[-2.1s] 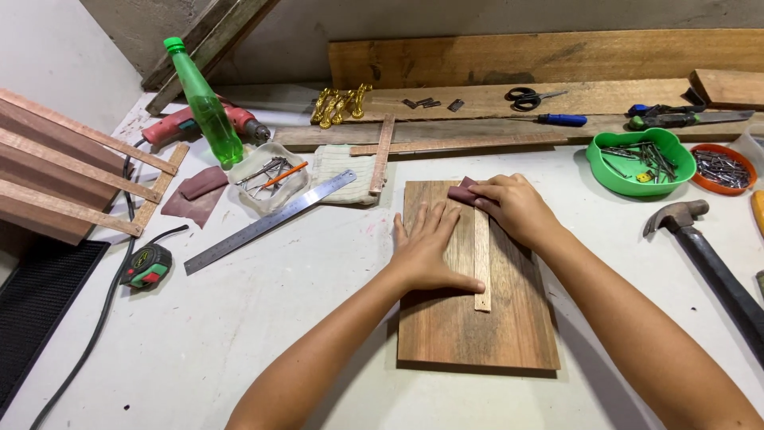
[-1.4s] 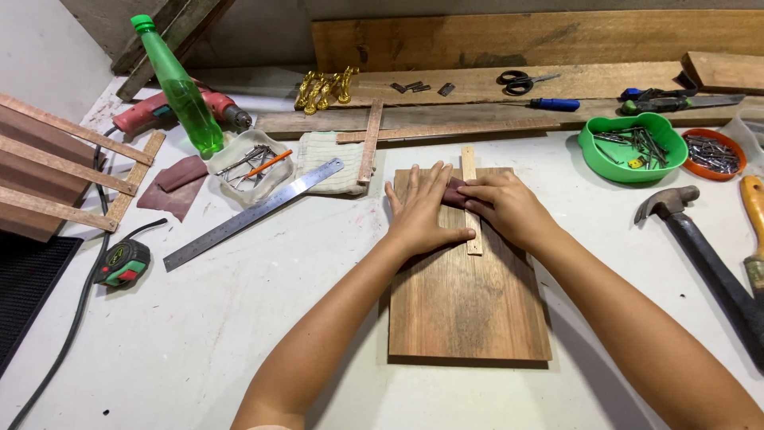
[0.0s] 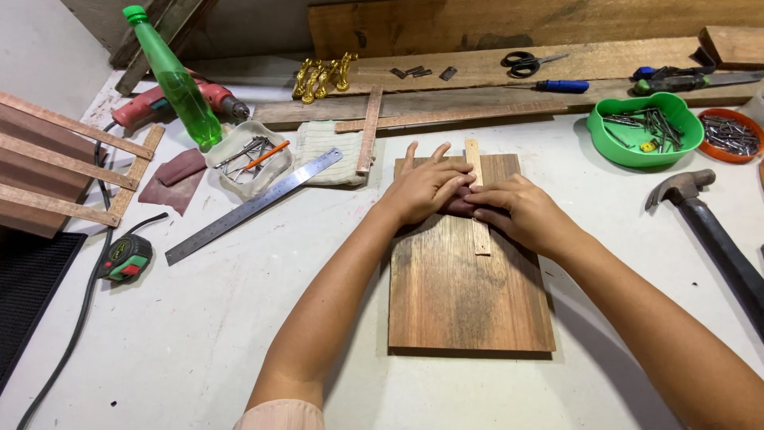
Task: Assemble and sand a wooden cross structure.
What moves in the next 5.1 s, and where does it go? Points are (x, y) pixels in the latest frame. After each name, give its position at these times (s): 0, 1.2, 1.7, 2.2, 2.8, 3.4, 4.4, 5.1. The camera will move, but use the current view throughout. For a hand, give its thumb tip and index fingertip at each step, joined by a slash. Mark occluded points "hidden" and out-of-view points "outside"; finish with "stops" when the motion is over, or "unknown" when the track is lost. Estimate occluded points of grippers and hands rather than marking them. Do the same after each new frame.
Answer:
thin light wooden strip: (477, 196) (480, 201) (483, 205) (482, 205) (478, 209) (467, 224) stops
folded maroon sandpaper: (461, 203) (461, 206) (467, 212) (473, 251) (478, 211) (500, 189) (443, 168) (448, 161)
left hand: (462, 180)/(473, 177) (450, 191)/(474, 184) (451, 196)/(476, 187) (464, 193)/(478, 189) (462, 199)/(495, 187) (465, 214)/(468, 204) (458, 248)/(462, 228) (480, 285)/(465, 227)
right hand: (475, 218)/(467, 200) (480, 220)/(471, 201) (486, 227)/(478, 207) (495, 263)/(483, 245) (502, 221)/(488, 205) (521, 203)/(510, 187) (457, 178)/(454, 164) (461, 172)/(459, 158)

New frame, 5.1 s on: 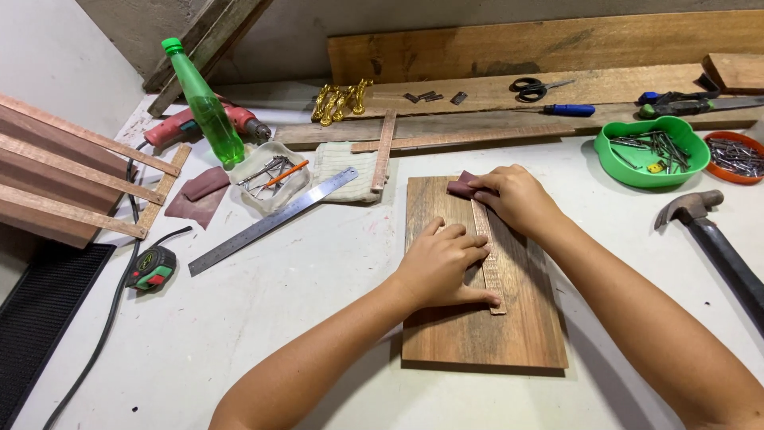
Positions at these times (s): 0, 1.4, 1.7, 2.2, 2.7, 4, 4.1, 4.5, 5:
thin light wooden strip: (487, 248) (487, 240) (480, 237) (482, 234) (478, 225) (476, 227) (477, 222) (477, 220) (470, 230)
folded maroon sandpaper: (464, 186) (464, 189) (462, 212) (461, 181) (466, 229) (452, 181) (459, 179) (491, 177) (492, 182)
left hand: (498, 309)/(481, 251) (495, 300)/(487, 255) (491, 289)/(483, 253) (497, 293)/(482, 254) (493, 283)/(486, 262) (484, 281)/(485, 266) (477, 274)/(488, 260) (478, 229)/(484, 215) (479, 236)/(461, 212)
right hand: (477, 197)/(475, 184) (477, 202)/(475, 187) (478, 225)/(474, 211) (474, 193)/(471, 179) (484, 244)/(477, 230) (465, 192)/(463, 178) (472, 192)/(468, 179) (504, 190)/(501, 174) (504, 198)/(501, 181)

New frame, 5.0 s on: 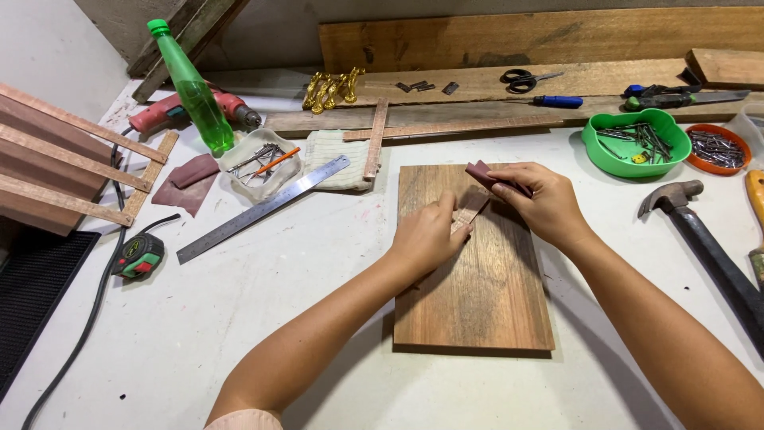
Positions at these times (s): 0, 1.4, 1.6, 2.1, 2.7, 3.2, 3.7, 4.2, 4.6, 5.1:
thin light wooden strip: (461, 222) (474, 243) (474, 246) (474, 241) (468, 239) (465, 243) (465, 241) (465, 235) (469, 239) (466, 233)
folded maroon sandpaper: (482, 174) (454, 211) (456, 218) (452, 196) (447, 182) (450, 220) (446, 198) (446, 182) (452, 216) (447, 178)
left hand: (469, 228)/(452, 204) (492, 294)/(473, 245) (492, 298)/(473, 248) (492, 294)/(472, 245) (479, 291)/(482, 265) (473, 291)/(477, 265) (472, 289)/(478, 264) stops
right hand: (494, 190)/(491, 173) (475, 225)/(465, 211) (473, 233)/(467, 219) (468, 211)/(460, 197) (459, 192)/(455, 179) (467, 234)/(463, 222) (461, 212)/(455, 198) (460, 192)/(456, 180) (467, 236)/(460, 221) (461, 187)/(456, 176)

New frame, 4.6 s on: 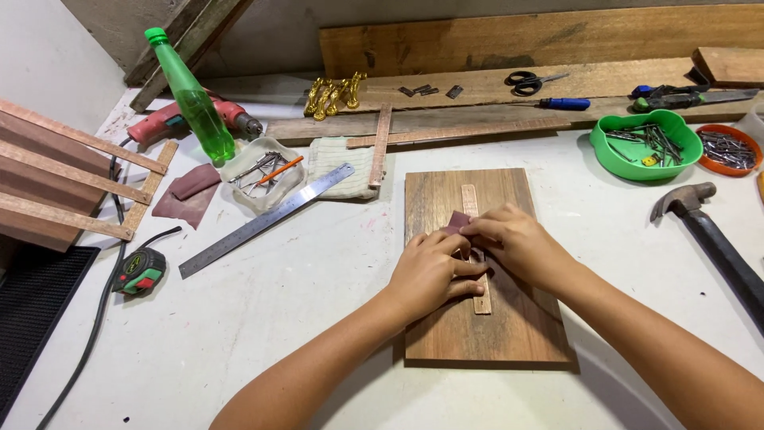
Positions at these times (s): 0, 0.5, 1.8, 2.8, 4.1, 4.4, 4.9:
thin light wooden strip: (476, 248) (473, 242) (479, 240) (461, 246) stops
folded maroon sandpaper: (457, 225) (451, 185) (457, 178) (446, 221) (442, 202) (447, 235) (442, 188)
left hand: (483, 295)/(483, 271) (482, 295)/(481, 271) (474, 274)/(494, 256) (437, 288)/(462, 267) (451, 288)/(464, 273) (446, 282)/(465, 267) (451, 264)/(468, 259)
right hand: (474, 245)/(466, 229) (465, 194)/(460, 182) (471, 191)/(466, 174) (467, 237)/(457, 219) (460, 215)/(453, 203) (464, 247)/(457, 236) (458, 202)/(451, 186)

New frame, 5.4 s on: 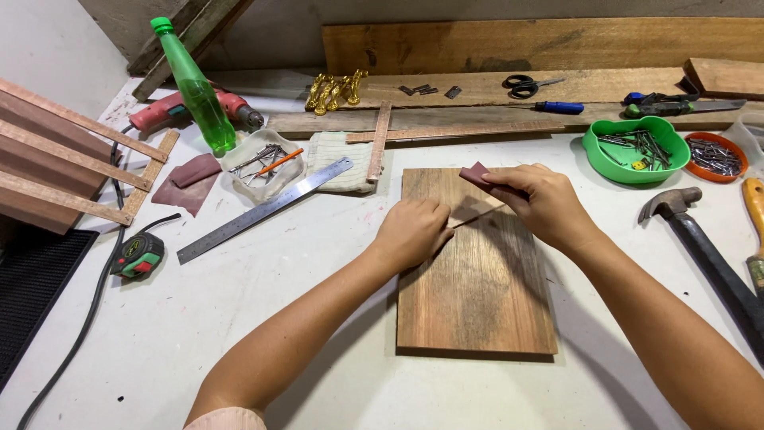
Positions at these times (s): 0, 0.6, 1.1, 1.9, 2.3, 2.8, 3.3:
thin light wooden strip: (460, 216) (456, 238) (461, 238) (456, 232) (452, 216) (454, 232) (448, 235)
folded maroon sandpaper: (477, 177) (442, 219) (429, 188) (438, 171) (466, 175) (438, 219) (430, 180)
left hand: (453, 235)/(438, 219) (459, 273)/(463, 257) (470, 287)/(477, 262) (474, 278)/(464, 266) (452, 238)/(454, 232) (456, 283)/(456, 256) (460, 299)/(449, 261)
right hand: (493, 194)/(487, 176) (462, 231)/(453, 217) (445, 200)/(437, 188) (452, 181)/(447, 168) (482, 191)/(476, 174) (457, 232)/(448, 218) (444, 192)/(439, 181)

